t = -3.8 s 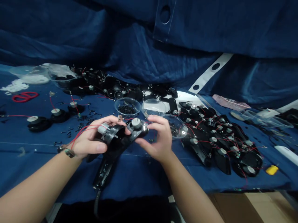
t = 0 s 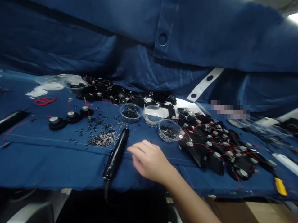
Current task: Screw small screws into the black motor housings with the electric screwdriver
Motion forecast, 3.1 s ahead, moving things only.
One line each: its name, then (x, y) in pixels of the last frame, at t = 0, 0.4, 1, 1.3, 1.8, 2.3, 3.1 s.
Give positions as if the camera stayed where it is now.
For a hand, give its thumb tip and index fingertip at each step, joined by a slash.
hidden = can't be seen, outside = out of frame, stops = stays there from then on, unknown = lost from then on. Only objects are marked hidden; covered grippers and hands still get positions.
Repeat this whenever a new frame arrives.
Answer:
black electric screwdriver: (116, 154) (116, 154) (168, 118) (155, 120) (172, 116) (167, 118) (162, 120)
round black motor housing with red wire: (57, 123) (57, 123) (69, 109) (125, 129) (137, 133) stops
right hand: (135, 156)/(129, 151) (120, 147)/(118, 149) (158, 118)/(162, 115) (143, 120)/(151, 117) (169, 113)/(166, 114) (168, 119)/(164, 116) (163, 122)/(161, 117)

